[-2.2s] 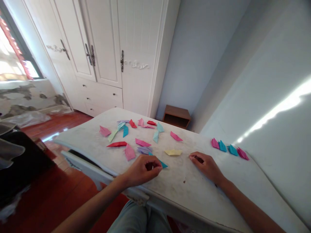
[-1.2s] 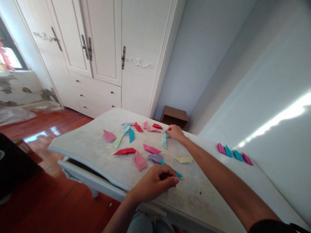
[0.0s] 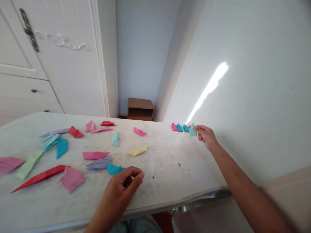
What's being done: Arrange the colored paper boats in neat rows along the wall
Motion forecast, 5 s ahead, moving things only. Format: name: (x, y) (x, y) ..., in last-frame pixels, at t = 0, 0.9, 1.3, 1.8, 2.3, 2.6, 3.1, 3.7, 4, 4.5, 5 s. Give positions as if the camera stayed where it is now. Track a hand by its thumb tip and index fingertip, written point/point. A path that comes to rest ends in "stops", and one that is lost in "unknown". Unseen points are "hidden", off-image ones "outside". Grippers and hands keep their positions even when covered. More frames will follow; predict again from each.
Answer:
pale teal paper boat: (193, 131) (200, 136) stops
pale teal paper boat: (50, 142) (50, 142) (50, 142) (50, 142) (50, 142) (50, 142) (50, 142) (52, 141) (51, 142) (49, 143) (97, 146)
left hand: (143, 174)/(143, 180) (154, 177)/(153, 182) (153, 178)/(153, 184) (150, 180)/(152, 183) (145, 188)/(145, 192) (110, 177)/(111, 180) (33, 161)/(39, 159) (49, 147)/(49, 148) (37, 142)/(40, 147) (37, 141)/(29, 149) (85, 142)/(84, 146)
right hand: (193, 127)/(194, 129) (204, 133)/(201, 132) (174, 133)/(171, 132) (165, 145)/(161, 145) (164, 146)/(161, 146) stops

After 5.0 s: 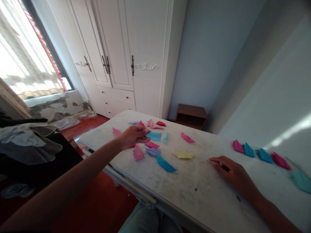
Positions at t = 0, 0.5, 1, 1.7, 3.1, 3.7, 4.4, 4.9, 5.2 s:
pale teal paper boat: (154, 137) (199, 136) (222, 142) (222, 141) (224, 142) stops
red paper boat: (161, 124) (161, 124) (161, 124) (161, 124) (161, 124) (161, 124) (161, 124) (165, 123) (168, 135)
left hand: (149, 131)/(148, 133) (196, 135)/(193, 132) (223, 135)/(220, 132) (224, 133)/(221, 134) (171, 172)/(163, 177) (165, 164)/(160, 172) (163, 161)/(159, 168) (163, 159)/(159, 167) (156, 149)/(160, 155)
right hand: (213, 162)/(209, 161) (215, 161)/(209, 160) (214, 160)/(208, 158) (213, 160)/(207, 158) (210, 156)/(207, 156) (163, 126)/(162, 125) (165, 125)/(166, 127) (170, 122)/(170, 122) (175, 133)/(172, 130)

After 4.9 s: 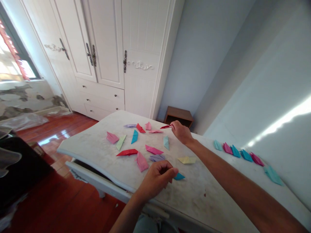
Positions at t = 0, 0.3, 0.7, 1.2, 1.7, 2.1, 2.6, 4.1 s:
red paper boat: (166, 127) (176, 141) (177, 161) (179, 152) (250, 155) (257, 167) hidden hidden
left hand: (178, 169)/(172, 177) (171, 158)/(172, 164) (178, 163)/(174, 168) (178, 163)/(174, 163) (185, 170)/(179, 167) (184, 172)/(179, 167) unknown
right hand: (172, 126)/(171, 126) (185, 139)/(182, 136) (183, 154)/(183, 149) (183, 152)/(178, 153) (247, 150)/(248, 155) (259, 163)/(258, 164) (247, 154)/(244, 155) (215, 169)/(212, 168)

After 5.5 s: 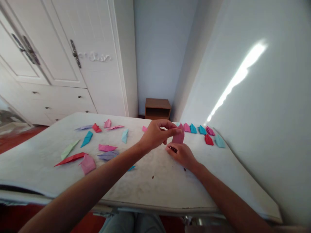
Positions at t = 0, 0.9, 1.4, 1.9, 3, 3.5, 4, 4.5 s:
light pink paper boat: (178, 135) (200, 139) stops
left hand: (183, 131)/(176, 132) (196, 136)/(195, 138) (203, 144)/(204, 137) (181, 161)/(176, 163) (142, 173)/(137, 178) (142, 175)/(139, 178) (141, 174)/(143, 175) (141, 175)/(143, 175)
right hand: (168, 148)/(167, 151) (169, 148)/(171, 153) (169, 150)/(170, 154) (168, 152)/(165, 153) (107, 147)/(107, 142) (100, 147)/(102, 144) (76, 170)/(84, 164) (78, 170)/(79, 164)

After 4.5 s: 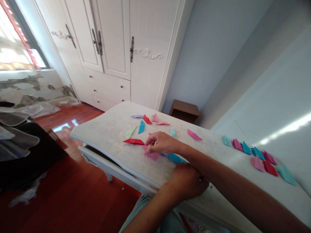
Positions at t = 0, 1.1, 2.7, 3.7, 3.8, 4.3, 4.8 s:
light pink paper boat: (152, 153) (242, 149) (245, 156) stops
left hand: (205, 179)/(202, 179) (209, 173)/(201, 179) (211, 174)/(201, 179) (210, 176)/(202, 183) (206, 177)/(199, 185) (165, 154)/(166, 147) (160, 151)/(158, 148)
right hand: (147, 153)/(146, 148) (246, 146)/(243, 147) unknown

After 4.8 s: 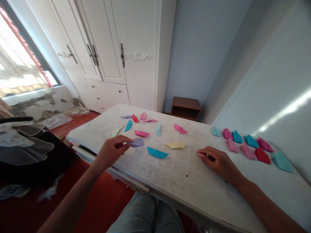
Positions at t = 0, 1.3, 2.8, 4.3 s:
lavender paper boat: (137, 142) (173, 138) (221, 142) (220, 143)
left hand: (132, 144)/(134, 142) (172, 131)/(166, 127) (225, 132)/(222, 133) (142, 148)/(137, 157)
right hand: (200, 154)/(197, 154) (201, 154)/(197, 155) (198, 157)/(193, 156) (143, 133)/(146, 132)

